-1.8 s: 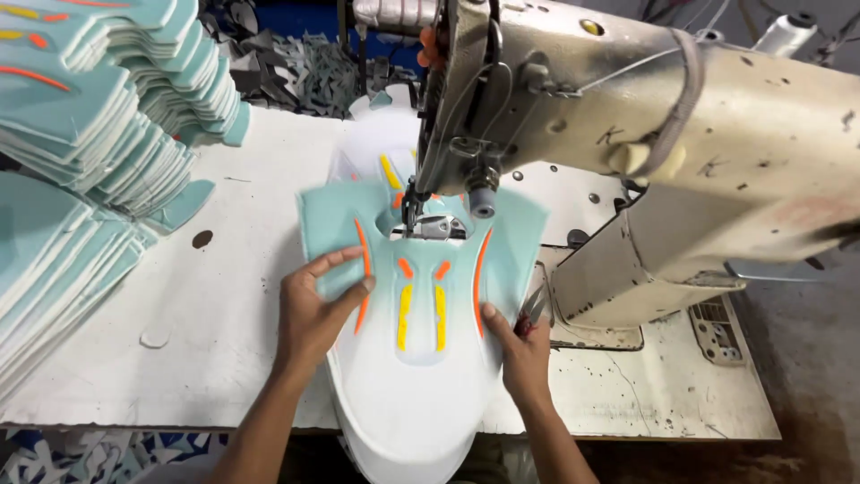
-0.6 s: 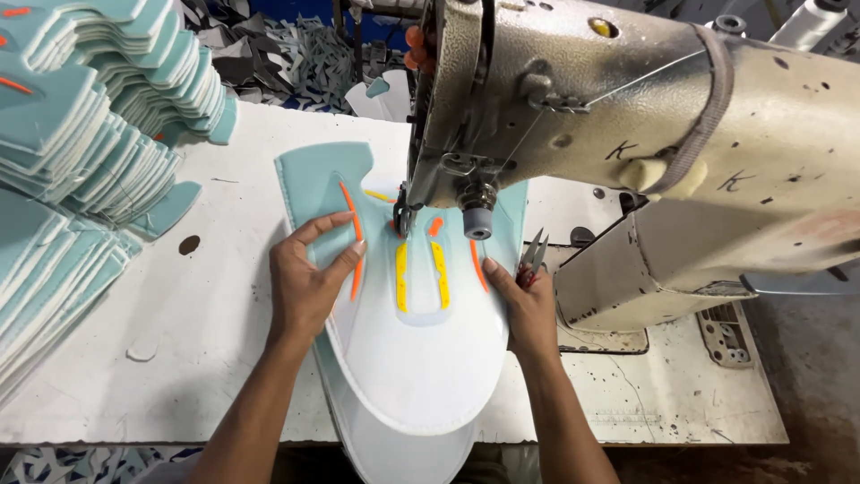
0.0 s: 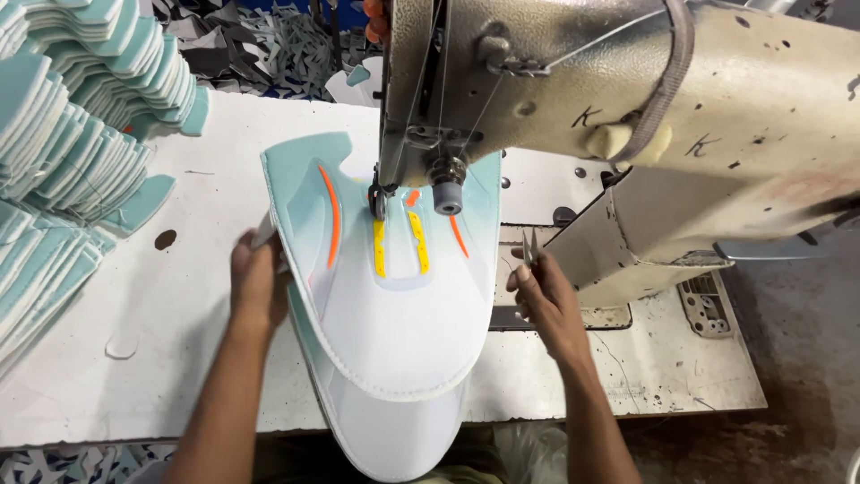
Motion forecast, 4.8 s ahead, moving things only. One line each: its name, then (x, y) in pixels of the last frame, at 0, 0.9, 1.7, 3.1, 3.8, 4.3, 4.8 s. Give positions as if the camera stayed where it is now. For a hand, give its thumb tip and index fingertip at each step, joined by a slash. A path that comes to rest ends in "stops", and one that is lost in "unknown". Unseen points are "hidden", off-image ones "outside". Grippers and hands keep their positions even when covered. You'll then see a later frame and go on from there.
red-handled thread snips: (529, 255) hidden (521, 248) (512, 242) (454, 333) (518, 182) (524, 211)
mint and white shoe upper: (346, 145) (344, 41) hidden hidden hidden hidden hidden
mint and white shoe upper: (399, 246) (399, 246) (413, 257) (416, 228) (432, 237) (436, 220) (426, 245)
left hand: (273, 227)/(273, 218) (322, 85)/(303, 57) (384, 307)/(367, 261) (379, 248)/(371, 204) (418, 304)/(381, 256) (403, 260)/(382, 221) (375, 236)/(378, 197)
right hand: (519, 261)/(512, 249) (435, 163)/(435, 160) (475, 259)/(476, 237) (470, 244)/(470, 225) (429, 331)/(433, 297) (502, 178)/(504, 170) (491, 230)/(503, 215)

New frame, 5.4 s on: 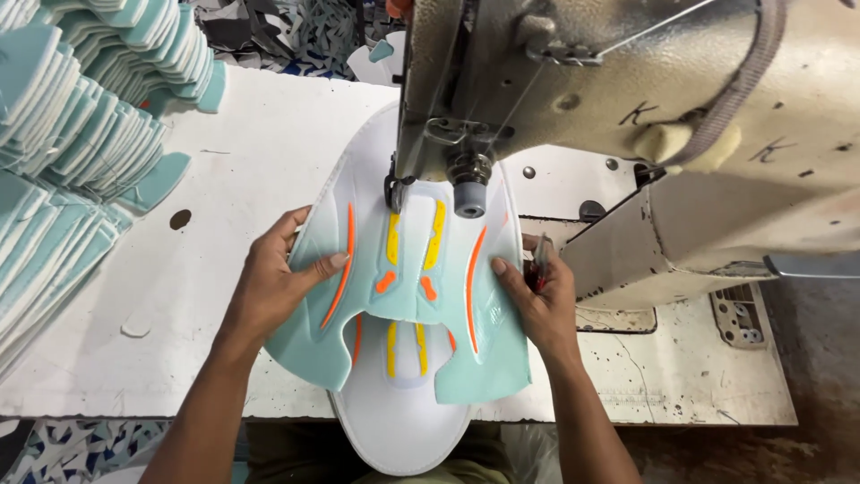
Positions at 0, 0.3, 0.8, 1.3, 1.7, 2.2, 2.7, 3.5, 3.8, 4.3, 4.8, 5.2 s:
red-handled thread snips: (536, 268) (537, 245) (540, 195) (505, 332) (514, 363) (536, 317) (541, 284) (524, 262) (517, 259) (537, 245) (555, 232) (570, 221)
mint and white shoe upper: (414, 235) (416, 214) (419, 181) (388, 191) (388, 191) (388, 191) (388, 191) (388, 191) (388, 191) (366, 29) outside hidden
mint and white shoe upper: (406, 352) (406, 352) (406, 352) (406, 352) (402, 397) (385, 377) (399, 312) (410, 243) (408, 236) (412, 223) stops
left hand: (350, 258)/(329, 214) (351, 229)/(328, 186) (354, 193)/(323, 150) (352, 356)/(314, 314) (364, 390)/(330, 360) (337, 315)/(315, 262) (352, 265)/(331, 219) (354, 210)/(332, 167) (294, 186)/(259, 158) (292, 106)/(319, 102) (299, 72)/(311, 56) (261, 185)/(231, 152)
right hand: (497, 262)/(503, 245) (497, 240)/(501, 227) (499, 197)/(505, 183) (491, 332)/(505, 327) (471, 366)/(492, 348) (495, 315)/(509, 294) (495, 281)/(505, 264) (476, 255)/(503, 219) (482, 250)/(504, 211) (484, 165)/(491, 149) (432, 151)/(425, 132) (524, 211)/(539, 183)

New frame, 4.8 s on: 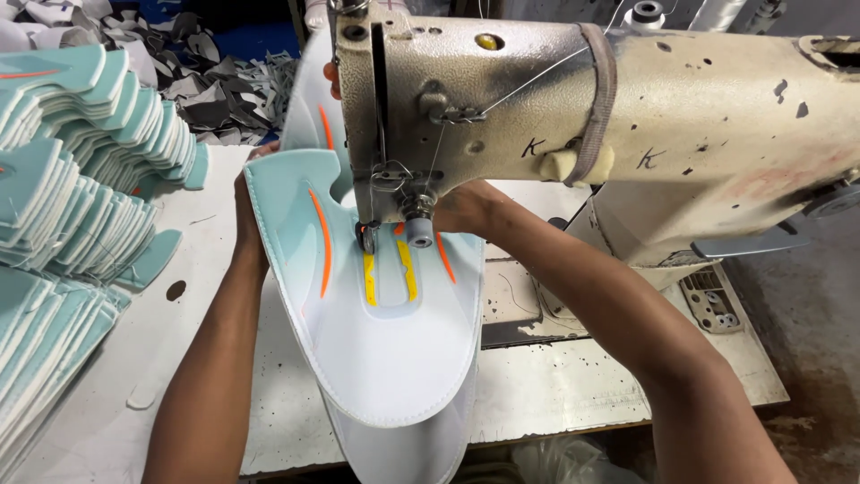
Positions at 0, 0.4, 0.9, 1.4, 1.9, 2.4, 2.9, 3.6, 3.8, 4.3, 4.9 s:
red-handled thread snips: (518, 268) (529, 257) (496, 294) (491, 276) (493, 273) (447, 366) (518, 387) (521, 347) (521, 347) (514, 316) (509, 386)
mint and white shoe upper: (390, 276) (390, 276) (392, 306) (393, 289) (395, 272) (402, 282) (405, 290) (389, 322) (390, 322) (386, 301) (352, 245)
left hand: (274, 163)/(283, 147) (250, 266)/(219, 240) (360, 357)/(340, 315) (363, 331)/(345, 290) (360, 305)/(345, 264) (322, 282)/(256, 238) (374, 328)/(349, 291) (332, 317)/(301, 267) (337, 345)/(317, 298) (332, 312)/(310, 272) (328, 408)/(290, 394)
right hand: (399, 213)/(391, 198) (488, 254)/(497, 227) (458, 309)/(454, 283) (455, 290)/(454, 265) (458, 286)/(457, 259) (417, 365)/(420, 325) (489, 372)/(472, 353) (484, 352)/(484, 316) (484, 353)/(486, 317) (476, 323)/(481, 288) (495, 383)/(501, 371)

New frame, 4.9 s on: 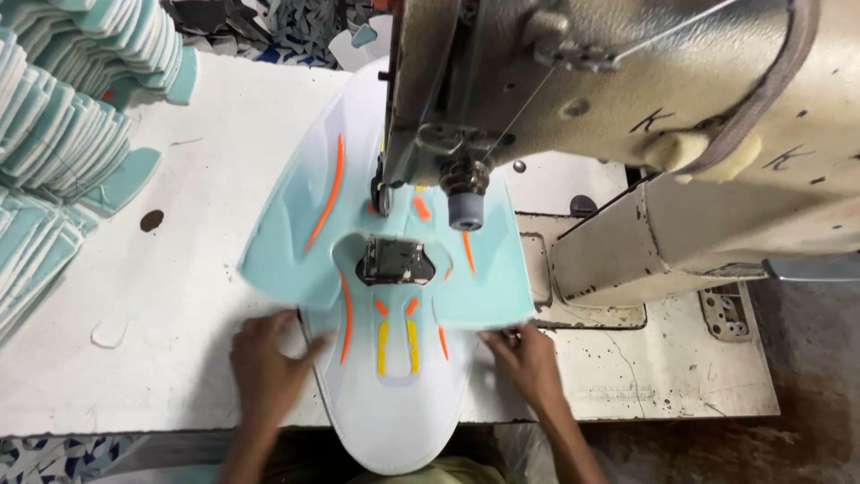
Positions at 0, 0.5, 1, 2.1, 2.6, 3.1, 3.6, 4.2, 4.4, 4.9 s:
red-handled thread snips: (511, 336) (510, 404) (543, 278) (547, 237) (574, 223) (578, 209) (581, 194) (534, 255) (535, 248) (533, 216)
mint and white shoe upper: (400, 186) (400, 186) (400, 186) (400, 186) (400, 186) (358, 6) (345, 64) hidden hidden hidden
mint and white shoe upper: (396, 348) (387, 426) (401, 320) (405, 262) (408, 233) (408, 233) (408, 233) (414, 249) (415, 244) (418, 212)
left hand: (318, 331)/(279, 312) (322, 427)/(304, 382) (351, 267)/(335, 228) (348, 220)/(330, 179) (285, 174)/(274, 178) (293, 52)/(311, 46) (263, 129)/(224, 108) (373, 300)/(349, 240) (376, 292)/(352, 234) (379, 250)/(355, 195)
right hand: (497, 331)/(504, 320) (468, 400)/(485, 380) (498, 277)/(502, 268) (498, 230)/(498, 237) (562, 241)/(557, 225) (442, 157)/(426, 119) (539, 177)/(556, 160) (489, 268)/(490, 234) (489, 260)/(488, 225) (491, 225)/(492, 194)

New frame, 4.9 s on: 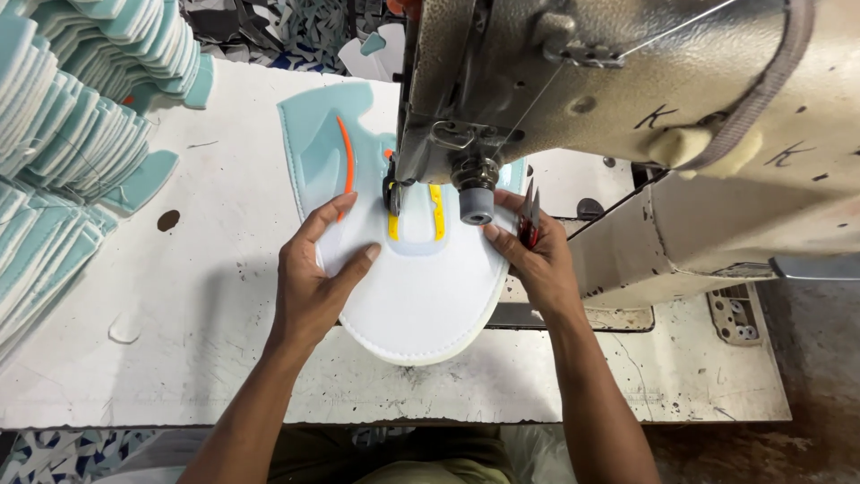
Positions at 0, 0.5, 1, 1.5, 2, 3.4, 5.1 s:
red-handled thread snips: (528, 219) (528, 221) (492, 303) (482, 378) hidden (548, 264) hidden
mint and white shoe upper: (415, 215) (420, 203) (426, 216) (438, 215) (431, 214) (417, 219) (407, 142)
stack of mint and white shoe uppers: (35, 266) (35, 266) (35, 266) (35, 266) (35, 266) (35, 266) outside
left hand: (376, 252)/(353, 199) (380, 221)/(360, 166) (356, 209)/(303, 137) (393, 266)/(367, 226) (378, 243)/(366, 197) (333, 237)/(315, 188) outside
right hand: (487, 228)/(488, 197) (489, 231)/(491, 200) (455, 291)/(455, 266) (455, 359)/(443, 343) (505, 157)/(507, 139) (501, 258)/(521, 219) (255, 349)/(254, 351)

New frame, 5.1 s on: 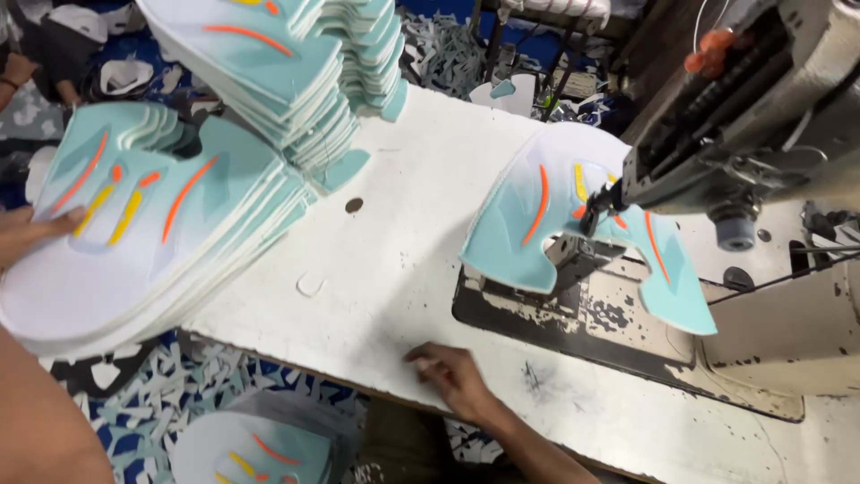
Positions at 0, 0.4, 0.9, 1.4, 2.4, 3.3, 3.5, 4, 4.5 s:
red-handled thread snips: hidden (383, 321) (406, 269) (444, 347) outside (705, 472) outside (692, 475) (740, 436)
stack of mint and white shoe uppers: (128, 226) (145, 230) (264, 279) (276, 355) outside (590, 396) (602, 393) (602, 392) (613, 406)
left hand: (80, 221)/(79, 228) (115, 236)/(88, 214) (233, 315)/(193, 298) (260, 417)/(248, 378) outside/(405, 434) (500, 431)/(463, 365) (539, 470)/(494, 391) (563, 422)/(485, 346) (565, 394)/(505, 304)
right hand: (421, 357)/(412, 358) (360, 310)/(346, 293) (388, 268)/(376, 250) (422, 345)/(409, 332) outside (692, 462)/(656, 439) (695, 477)/(680, 443) (666, 462)/(689, 429) (700, 431)/(743, 391)

